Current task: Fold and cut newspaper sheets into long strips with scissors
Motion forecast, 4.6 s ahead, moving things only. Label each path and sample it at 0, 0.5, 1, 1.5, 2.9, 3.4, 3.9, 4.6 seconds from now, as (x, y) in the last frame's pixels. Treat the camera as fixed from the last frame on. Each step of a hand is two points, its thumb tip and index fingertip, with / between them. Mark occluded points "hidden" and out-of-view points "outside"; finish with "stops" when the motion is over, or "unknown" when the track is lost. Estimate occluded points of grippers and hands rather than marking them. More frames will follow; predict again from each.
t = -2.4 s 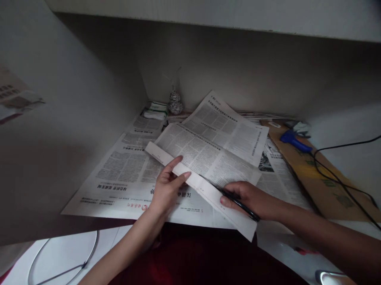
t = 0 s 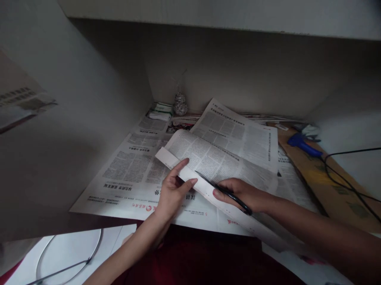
black-handled scissors: (223, 191) (225, 193) (223, 190) (217, 186) (218, 186) (218, 189) (219, 190) (220, 193)
newspaper sheet: (227, 152) (228, 153) (228, 153) (230, 153) (232, 153) (232, 153) (232, 153) (235, 156)
long newspaper strip: (211, 194) (218, 202) (216, 200) (218, 201) (217, 201) (217, 201) (217, 201) (222, 209)
left hand: (196, 179)/(188, 160) (197, 179)/(189, 160) (194, 177)/(186, 159) (197, 179)/(188, 160) (157, 236)/(160, 241) (158, 191)/(160, 188) (166, 263)/(171, 251) (182, 185)/(178, 174)
right hand: (211, 198)/(223, 203) (212, 200)/(225, 203) (211, 198)/(224, 202) (203, 190)/(218, 196) (206, 194)/(219, 198) (207, 193)/(219, 199) (208, 198)/(221, 201) (209, 200)/(220, 204)

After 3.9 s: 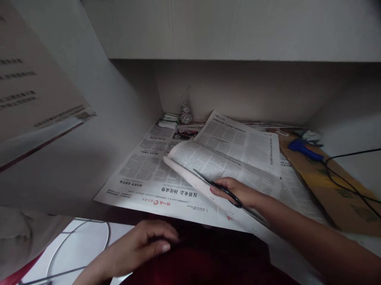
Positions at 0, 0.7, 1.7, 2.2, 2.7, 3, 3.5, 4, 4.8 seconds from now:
black-handled scissors: (218, 187) (218, 189) (218, 188) (219, 188) (218, 188) (219, 190) (220, 194) (223, 199) (217, 201)
newspaper sheet: (232, 157) (233, 158) (235, 160) (235, 160) (235, 160) (235, 160) (230, 162) (230, 165) (225, 163)
long newspaper strip: (218, 201) (221, 206) (222, 206) (222, 206) (222, 206) (222, 206) (229, 216) (231, 222) (221, 219)
left hand: (170, 246)/(174, 238) (184, 180)/(181, 172) (157, 227)/(160, 215) (152, 233)/(154, 216) (171, 247)/(173, 246) (181, 193)/(178, 190) (193, 185)/(189, 177) (193, 189)/(184, 179) (184, 182)/(180, 172)
right hand: (207, 193)/(220, 198) (208, 194)/(219, 201) (208, 193)/(224, 196) (209, 191)/(224, 196) (208, 189)/(223, 196) (208, 194)/(223, 199) (207, 201)/(218, 204) (206, 203)/(219, 209) (202, 204)/(219, 206)

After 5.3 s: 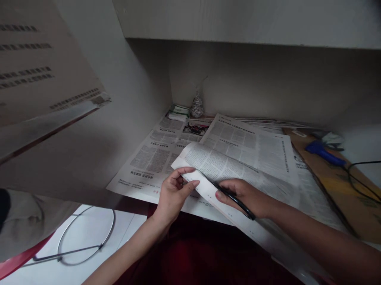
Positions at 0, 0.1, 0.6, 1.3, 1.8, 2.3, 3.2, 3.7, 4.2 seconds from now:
black-handled scissors: (227, 194) (227, 195) (226, 195) (219, 192) (215, 187) (208, 182) (253, 181) (245, 150) (241, 154)
newspaper sheet: (242, 162) (241, 161) (242, 161) (242, 161) (244, 161) (244, 161) (264, 155) stops
long newspaper strip: (233, 217) (233, 217) (231, 217) (227, 214) (227, 214) (224, 212) (230, 183) (232, 163) (221, 146)
left hand: (199, 181)/(193, 170) (198, 181)/(192, 170) (193, 177)/(190, 170) (194, 180)/(189, 171) (196, 181)/(189, 171) (195, 183)/(189, 173) (208, 136)/(198, 127) (231, 128)/(235, 134) (226, 131)/(222, 132)
right hand: (212, 199)/(222, 203) (213, 199)/(222, 202) (210, 199)/(226, 202) (208, 198)/(223, 199) (199, 192)/(217, 193) (193, 188)/(209, 190) (246, 198)/(245, 186) (235, 154)/(233, 156) (231, 154)/(233, 158)

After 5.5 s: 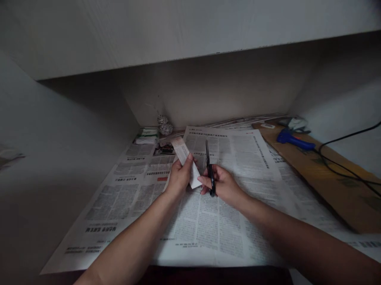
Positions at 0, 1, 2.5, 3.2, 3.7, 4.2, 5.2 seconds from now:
black-handled scissors: (210, 170) (198, 198) (206, 183) (209, 182) stops
long newspaper strip: (187, 162) (166, 154) (177, 151) (181, 155) (184, 156) (186, 157) (189, 160)
left hand: (193, 153)/(195, 161) (170, 142)/(173, 151) (189, 155)/(187, 153) (192, 157)/(192, 160) (186, 148)/(188, 154) stops
right hand: (195, 178)/(206, 176) (194, 199)/(193, 210) (206, 174)/(203, 199) (212, 171)/(203, 197) (204, 173)/(203, 198) (206, 171)/(203, 196) (203, 174)/(207, 194)

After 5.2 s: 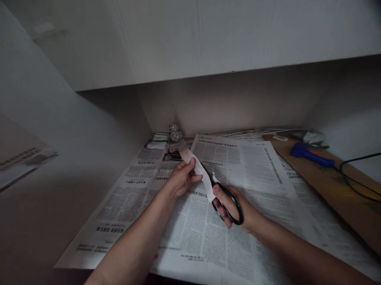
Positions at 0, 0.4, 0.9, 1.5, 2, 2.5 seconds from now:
long newspaper strip: (198, 168) (204, 172) (206, 177) (202, 175) (204, 174) (207, 182)
left hand: (198, 158)/(198, 162) (203, 164)/(203, 165) stops
right hand: (213, 183)/(216, 205) (215, 179)/(215, 208) (214, 181)/(220, 209) (213, 184)/(212, 207) (214, 183)/(213, 209) (218, 182)/(208, 203)

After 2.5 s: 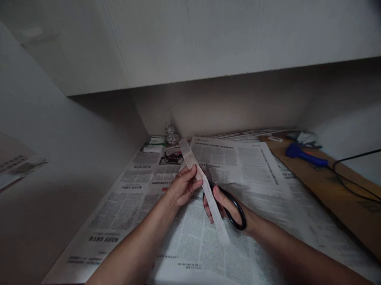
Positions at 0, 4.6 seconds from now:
long newspaper strip: (204, 185) (206, 195)
left hand: (200, 166)/(199, 168) (205, 174)/(205, 176)

